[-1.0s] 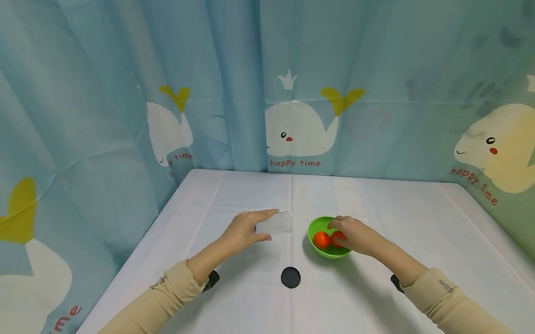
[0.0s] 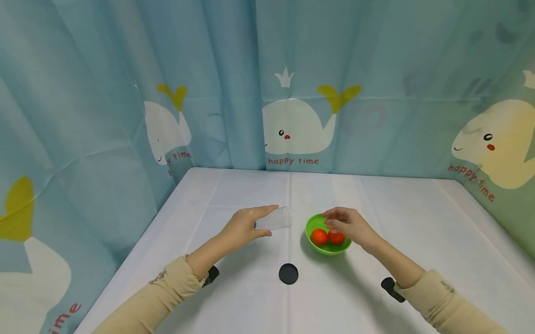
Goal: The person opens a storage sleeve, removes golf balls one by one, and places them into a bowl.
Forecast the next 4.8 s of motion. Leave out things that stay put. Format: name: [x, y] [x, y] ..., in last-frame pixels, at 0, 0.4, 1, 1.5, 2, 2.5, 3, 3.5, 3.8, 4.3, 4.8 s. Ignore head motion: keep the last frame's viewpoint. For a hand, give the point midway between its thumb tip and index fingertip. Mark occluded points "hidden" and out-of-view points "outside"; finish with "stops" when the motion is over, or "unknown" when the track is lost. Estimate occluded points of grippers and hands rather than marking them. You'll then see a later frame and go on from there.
clear plastic storage tube: [268, 220] [270, 220] [274, 220] [276, 217] [276, 213] [276, 210] [273, 209] [273, 208] [271, 209] stops
left hand: [275, 221] [278, 221] [283, 222] [287, 219] [288, 218] [287, 215] [284, 213] [285, 211] [284, 212] stops
right hand: [325, 220] [323, 218] [315, 219] [311, 217] [309, 218] [305, 218] [302, 219] [305, 218] [305, 218] [305, 218] [310, 216]

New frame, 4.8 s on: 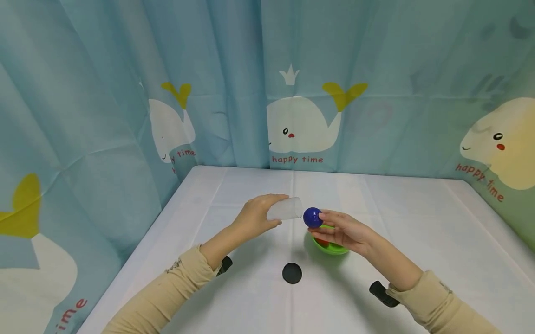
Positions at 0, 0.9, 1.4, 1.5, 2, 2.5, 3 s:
clear plastic storage tube: [273, 211] [273, 209] [270, 210] [270, 210] [268, 213] [267, 215] [265, 218]
blue golf ball: [313, 218] [324, 214] [326, 214] [326, 215] [329, 217] [332, 219] [331, 222]
left hand: [285, 210] [280, 208] [275, 207] [274, 206] [273, 209] [271, 211] [269, 214]
right hand: [314, 215] [324, 212] [326, 212] [326, 213] [328, 216] [329, 220] [328, 223]

